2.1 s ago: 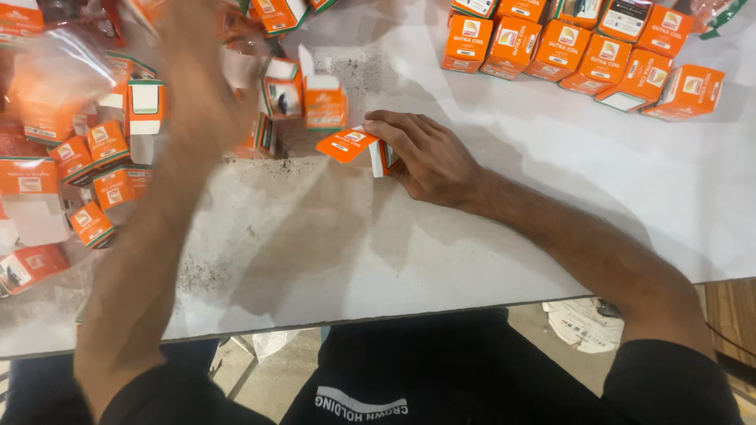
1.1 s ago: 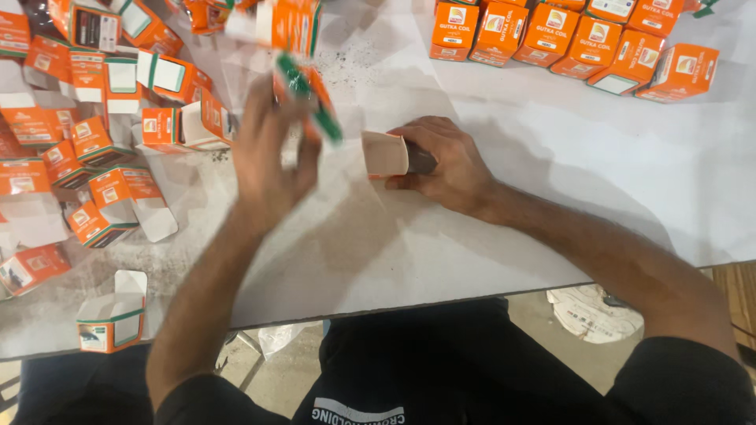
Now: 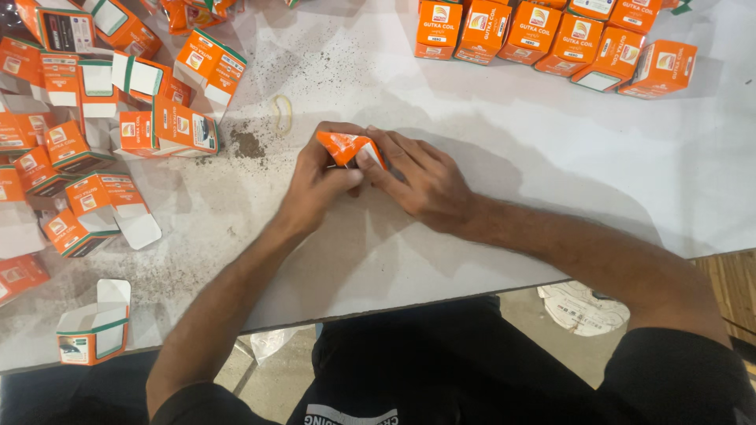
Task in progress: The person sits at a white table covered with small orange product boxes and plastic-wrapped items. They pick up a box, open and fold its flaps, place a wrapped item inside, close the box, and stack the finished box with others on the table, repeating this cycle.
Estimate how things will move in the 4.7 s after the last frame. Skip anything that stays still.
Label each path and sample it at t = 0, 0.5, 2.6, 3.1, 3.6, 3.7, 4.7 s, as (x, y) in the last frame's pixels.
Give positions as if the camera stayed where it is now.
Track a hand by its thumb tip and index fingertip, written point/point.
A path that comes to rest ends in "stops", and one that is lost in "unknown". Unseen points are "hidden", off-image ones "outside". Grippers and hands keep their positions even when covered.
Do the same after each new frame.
orange product box: (357, 153) (363, 159) (434, 68) stops
orange product box: hidden hidden (374, 147) (387, 154) (373, 147) (367, 151) (366, 158)
orange and green plastic packet: hidden hidden (185, 14) (370, 159) (360, 148) (358, 149) hidden
left hand: (353, 160)/(360, 135) (362, 151)/(370, 145) (199, 23)/outside (356, 170)/(349, 163) (360, 153)/(342, 125) (362, 148)/(347, 132) (364, 177)/(358, 164)
right hand: (385, 178)/(369, 152) (378, 185)/(374, 152) (372, 184)/(373, 132) (380, 187)/(374, 134) (375, 185)/(377, 125) (374, 184)/(376, 134) (379, 180)/(388, 145)

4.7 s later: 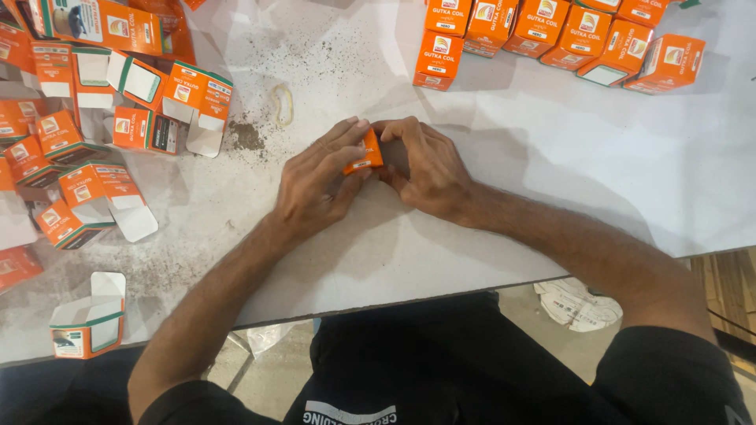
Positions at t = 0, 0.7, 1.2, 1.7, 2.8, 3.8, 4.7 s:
orange product box: (367, 151) (367, 122) (455, 33) stops
orange product box: hidden hidden (359, 118) (372, 141) (365, 145) (366, 152) (381, 39)
orange and green plastic packet: hidden hidden hidden (243, 23) (360, 146) hidden hidden
left hand: (364, 171)/(359, 157) (334, 172)/(328, 143) (339, 140)/(352, 124) (238, 31)/(233, 12) (357, 137)/(357, 123) (366, 172)/(368, 145) (272, 2)/outside
right hand: (379, 174)/(390, 138) (365, 137)/(360, 87) (375, 154)/(378, 68) (368, 164)/(368, 112) (369, 178)/(376, 125) (378, 169)/(388, 132) (373, 147)/(382, 72)

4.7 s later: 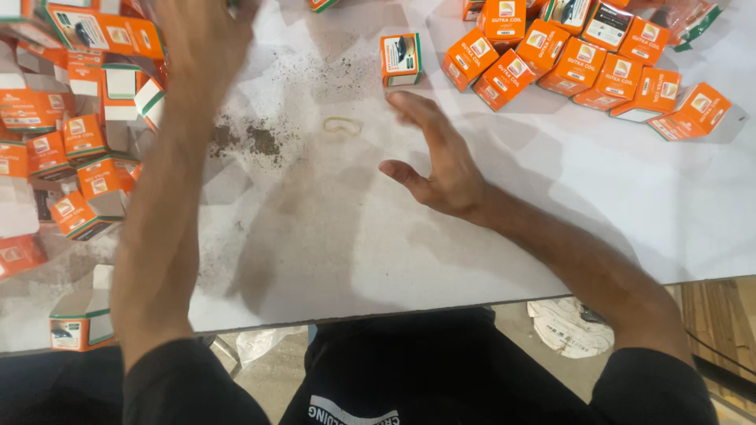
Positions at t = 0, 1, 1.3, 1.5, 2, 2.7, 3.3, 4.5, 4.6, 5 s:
orange product box: (400, 59) (400, 59) (400, 59) (400, 59) (400, 59) (400, 59) (426, 56) (512, 83) stops
orange product box: hidden (391, 149) (395, 152) (379, 140) (377, 141) (383, 146) (409, 19) (513, 35) stops
orange product box: hidden hidden hidden hidden hidden hidden hidden (394, 123) (397, 133) (400, 144)
orange and green plastic packet: hidden (383, 151) (380, 150) (369, 139) (372, 147) hidden hidden hidden hidden hidden
left hand: (298, 19)/(267, 14) (378, 171)/(384, 150) (375, 152)/(377, 134) (374, 140)/(358, 108) (360, 139)/(368, 132) (377, 163)/(372, 153) (440, 51)/outside unknown
right hand: (384, 161)/(399, 91) (386, 180)/(390, 130) (383, 179)/(385, 129) (379, 173)/(399, 118) (381, 170)/(379, 142) (389, 172)/(403, 137) (400, 167)/(417, 124) (392, 156)/(405, 105) (391, 162)/(404, 110) (390, 176)/(396, 129)

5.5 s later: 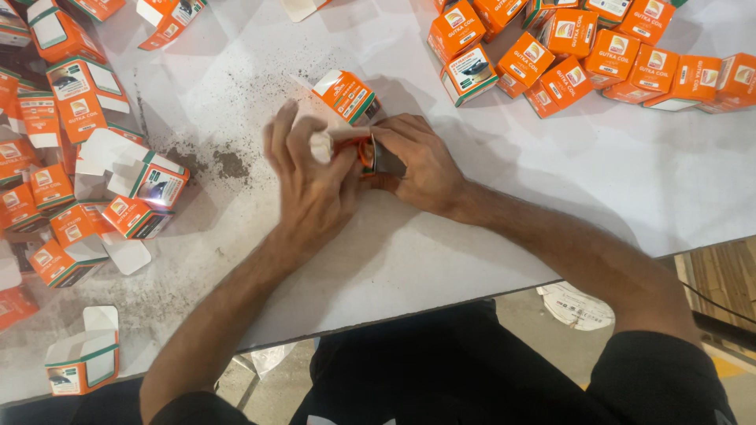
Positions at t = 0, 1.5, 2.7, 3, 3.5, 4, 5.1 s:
orange product box: (367, 152) (365, 155) (393, 25) stops
orange and green plastic packet: hidden hidden hidden (237, 33) (368, 164) (361, 153) hidden
right hand: (365, 186)/(363, 131) (375, 176)/(391, 144) (368, 179)/(372, 125) (371, 190)/(372, 143) (382, 181)/(367, 136) (372, 184)/(377, 119) (378, 174)/(384, 149)

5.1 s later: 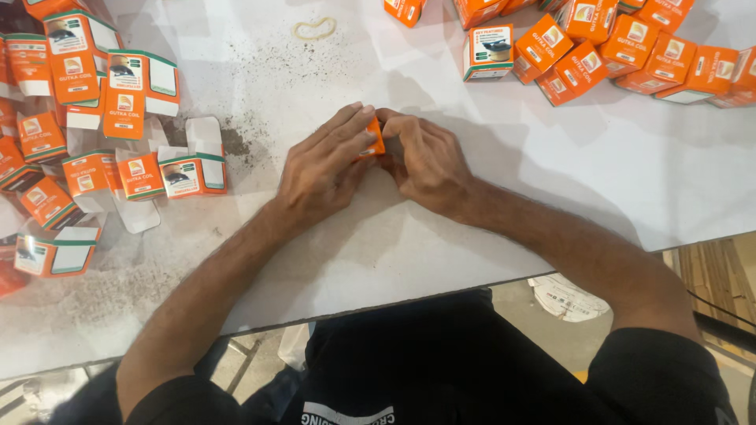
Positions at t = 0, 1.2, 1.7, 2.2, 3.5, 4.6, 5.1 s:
orange product box: (371, 138) (442, 12) stops
orange product box: hidden (350, 140) (272, 158) (287, 154) (351, 154) (359, 160) (376, 121)
orange and green plastic packet: hidden hidden hidden (221, 24) (349, 155) hidden hidden
left hand: (368, 160)/(364, 135) (344, 120)/(345, 102) unknown
right hand: (382, 158)/(390, 132) (355, 168)/(359, 90) (344, 164)/(348, 103) (292, 190)/(299, 153) (365, 187)/(377, 134) (375, 176)/(379, 147) (390, 142)/(396, 99)

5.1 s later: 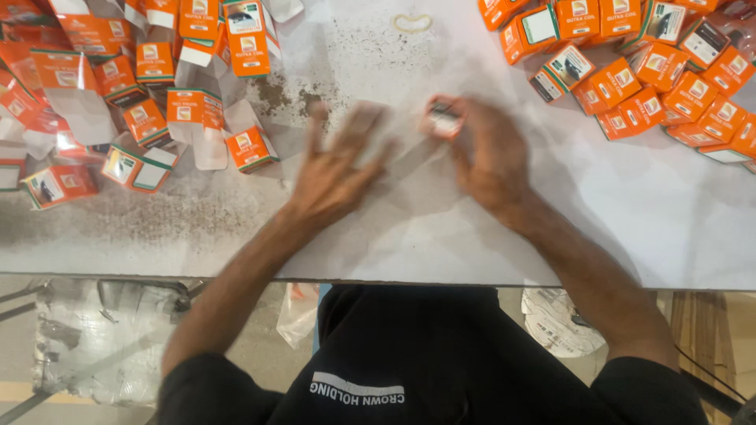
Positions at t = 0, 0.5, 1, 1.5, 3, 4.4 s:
orange product box: (443, 118) (516, 74) stops
orange product box: hidden (437, 122) (428, 150) (432, 150) (418, 137) (422, 150)
left hand: (373, 168)/(371, 135) (410, 154)/(414, 75) unknown
right hand: (445, 141)/(468, 102) (422, 144)/(429, 97) (419, 176)/(436, 124) (425, 173)/(442, 124) (425, 170)/(425, 135) (428, 170)/(443, 134)

